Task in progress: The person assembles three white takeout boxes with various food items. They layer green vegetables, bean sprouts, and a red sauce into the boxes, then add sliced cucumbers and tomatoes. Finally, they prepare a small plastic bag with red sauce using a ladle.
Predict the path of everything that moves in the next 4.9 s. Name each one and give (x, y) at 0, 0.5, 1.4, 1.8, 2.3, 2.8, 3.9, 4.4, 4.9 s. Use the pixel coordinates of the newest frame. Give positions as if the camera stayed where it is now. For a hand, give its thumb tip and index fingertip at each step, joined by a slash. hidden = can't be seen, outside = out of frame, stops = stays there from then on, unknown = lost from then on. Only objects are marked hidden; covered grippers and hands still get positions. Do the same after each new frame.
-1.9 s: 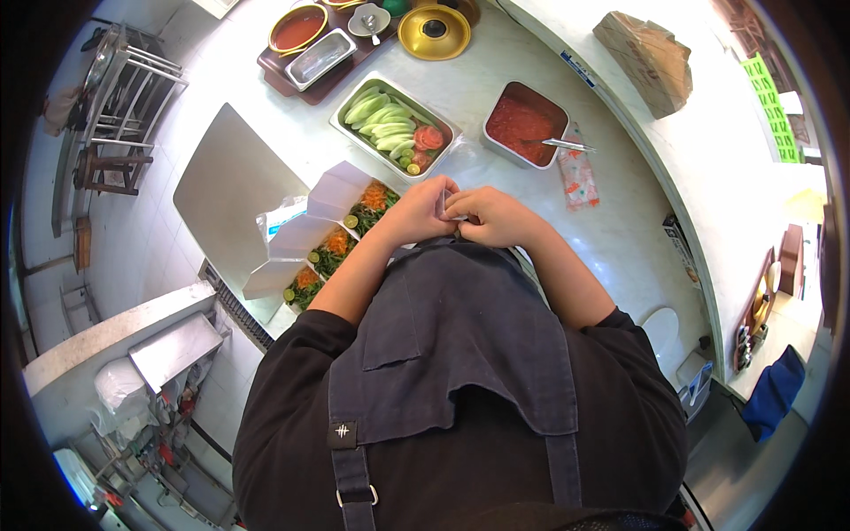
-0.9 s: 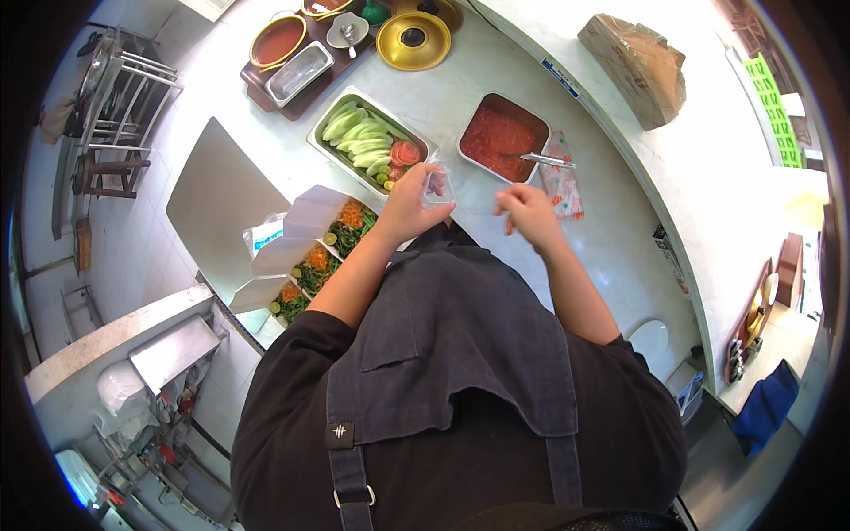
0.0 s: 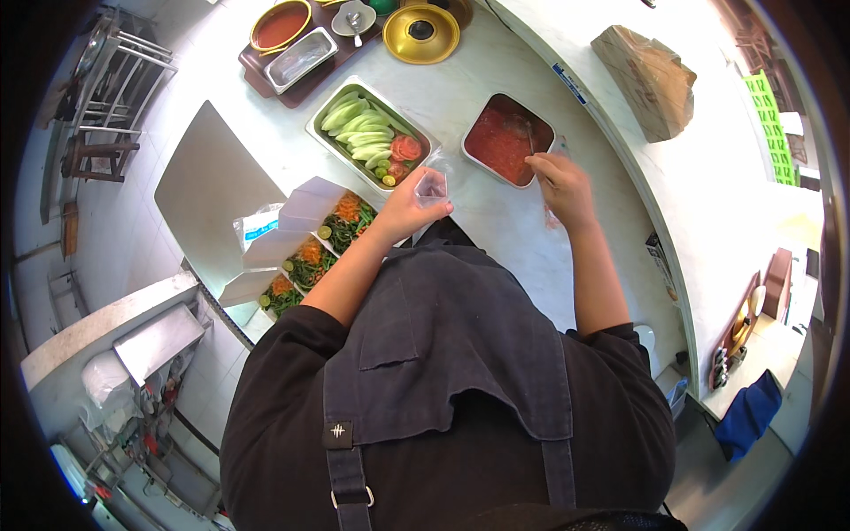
small clear plastic bag: (432, 187) (439, 193) (454, 175) (480, 163) (502, 156) (513, 144) (527, 134) (523, 133) (481, 139)
metal ladle: (531, 146) (546, 158) (553, 158) (561, 160) (572, 155) (584, 166) (609, 186) (602, 178) (542, 168)
left hand: (450, 209)/(443, 185) (456, 220)/(446, 183) (467, 192)/(463, 169) (489, 182)/(482, 160) (507, 179)/(498, 152) (525, 169)/(520, 138) (540, 161)/(539, 119) (534, 161)/(531, 123) (490, 160)/(482, 136)
right hand: (537, 169)/(532, 162) (569, 161)/(564, 156) (581, 169)/(578, 164) (592, 172)/(588, 167) (606, 170)/(602, 162) (613, 198)/(613, 188) (622, 255)/(631, 246) (623, 242)/(631, 232) (548, 183)/(547, 176)

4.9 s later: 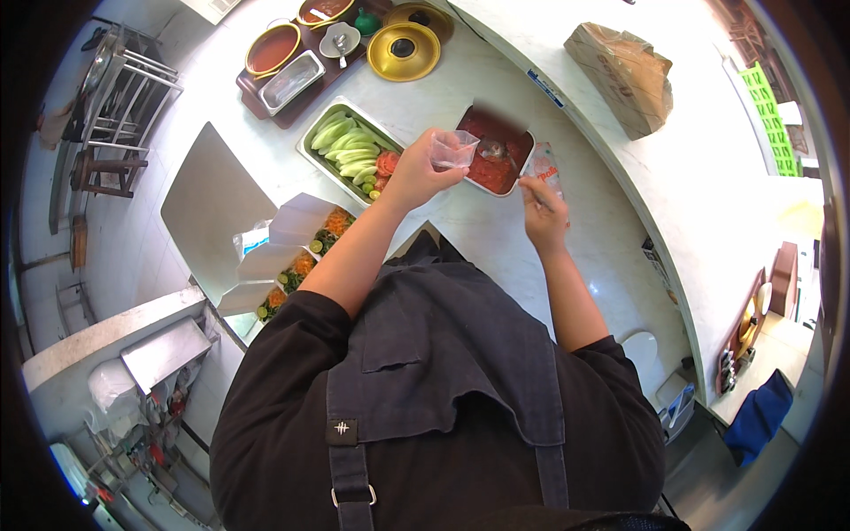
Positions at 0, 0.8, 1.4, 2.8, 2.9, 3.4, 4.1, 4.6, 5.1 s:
small clear plastic bag: (454, 150) (465, 163) (483, 154) (491, 129) (487, 133) (436, 152) (459, 158) (475, 156) (479, 137)
metal ladle: (518, 174) (548, 160) (547, 161) (568, 180) (582, 165) (496, 183) (553, 153) (551, 147) (549, 160)
left hand: (464, 169)/(456, 146) (472, 183)/(467, 162) (495, 174)/(486, 155) (503, 158)/(490, 132) (500, 158)/(489, 131) (449, 171)/(439, 148) (467, 177)/(461, 156) (483, 173)/(481, 148) (488, 156)/(484, 131)
right hand: (528, 189)/(526, 182) (587, 171)/(583, 166) (581, 189)/(582, 177) (598, 248)/(607, 236) (618, 229)/(626, 216) (508, 192)/(507, 188) (593, 163)/(588, 157) (589, 166)/(587, 155) (587, 212)/(593, 197)

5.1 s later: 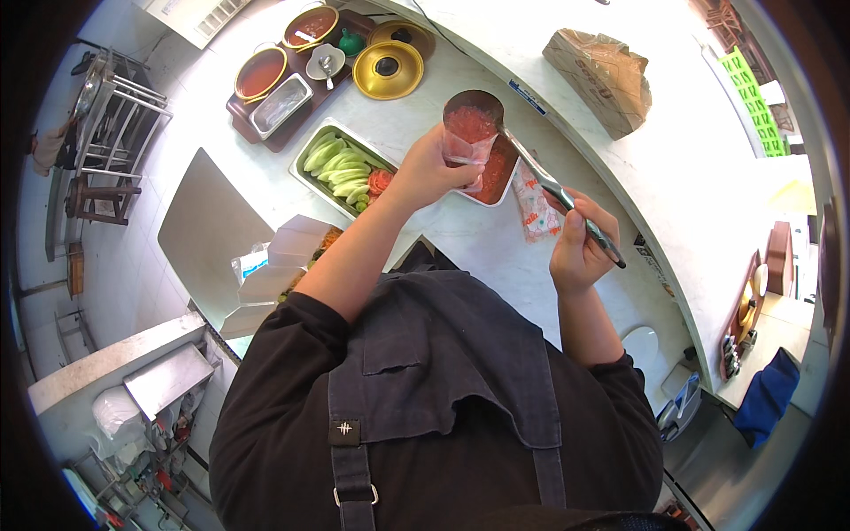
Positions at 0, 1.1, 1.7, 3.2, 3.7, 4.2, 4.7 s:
small clear plastic bag: (466, 150) (463, 143) (421, 161) (468, 157) (478, 143) (484, 142) (475, 162)
metal ladle: (534, 167) (551, 167) (479, 191) (544, 157) (551, 167) (561, 158) (566, 161)
left hand: (475, 168)/(470, 144) (474, 162)/(467, 128) (438, 177)/(427, 157) (476, 172)/(471, 145) (484, 162)/(479, 135) (492, 166)/(487, 135) (484, 183)/(473, 149)
right hand: (573, 214)/(578, 199) (600, 227)/(604, 215) (492, 200)/(489, 198) (586, 178)/(583, 164) (586, 215)/(591, 198) (603, 210)/(608, 195) (603, 188)/(602, 178)

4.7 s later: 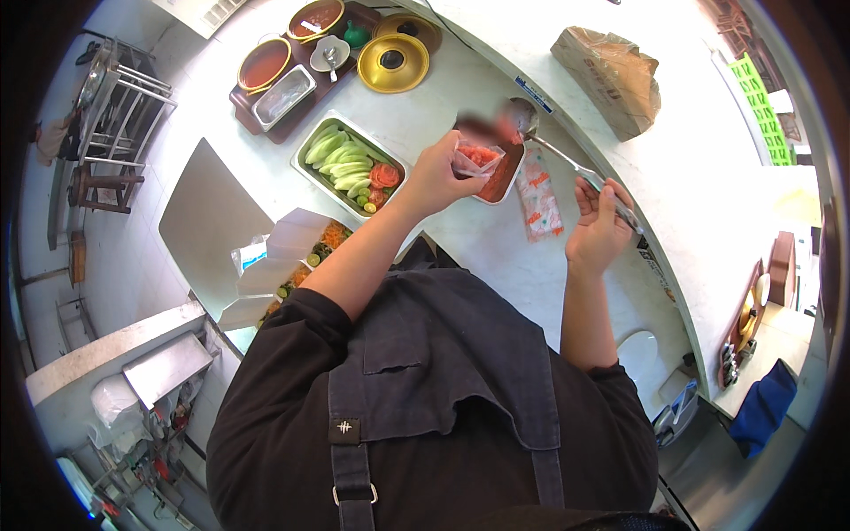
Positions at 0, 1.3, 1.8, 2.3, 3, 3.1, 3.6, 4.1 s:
small clear plastic bag: (478, 159) (467, 228) (469, 230) (470, 230) (459, 223) (461, 223) (470, 214) (472, 218)
metal ladle: (571, 162) (519, 166) stops
left hand: (486, 181)/(476, 146) (454, 230)/(456, 208) (463, 227)/(462, 230) (464, 226)/(463, 226) (459, 218)/(457, 217) (459, 219)/(456, 218) (458, 205)/(450, 203) (463, 210)/(460, 209)
right hand: (608, 190)/(607, 180) (485, 229)/(482, 231) (485, 235)/(480, 232) (484, 227)/(482, 229) (470, 222)/(469, 224) (469, 222)/(470, 223) (489, 217)/(492, 216) (489, 219)/(489, 221)

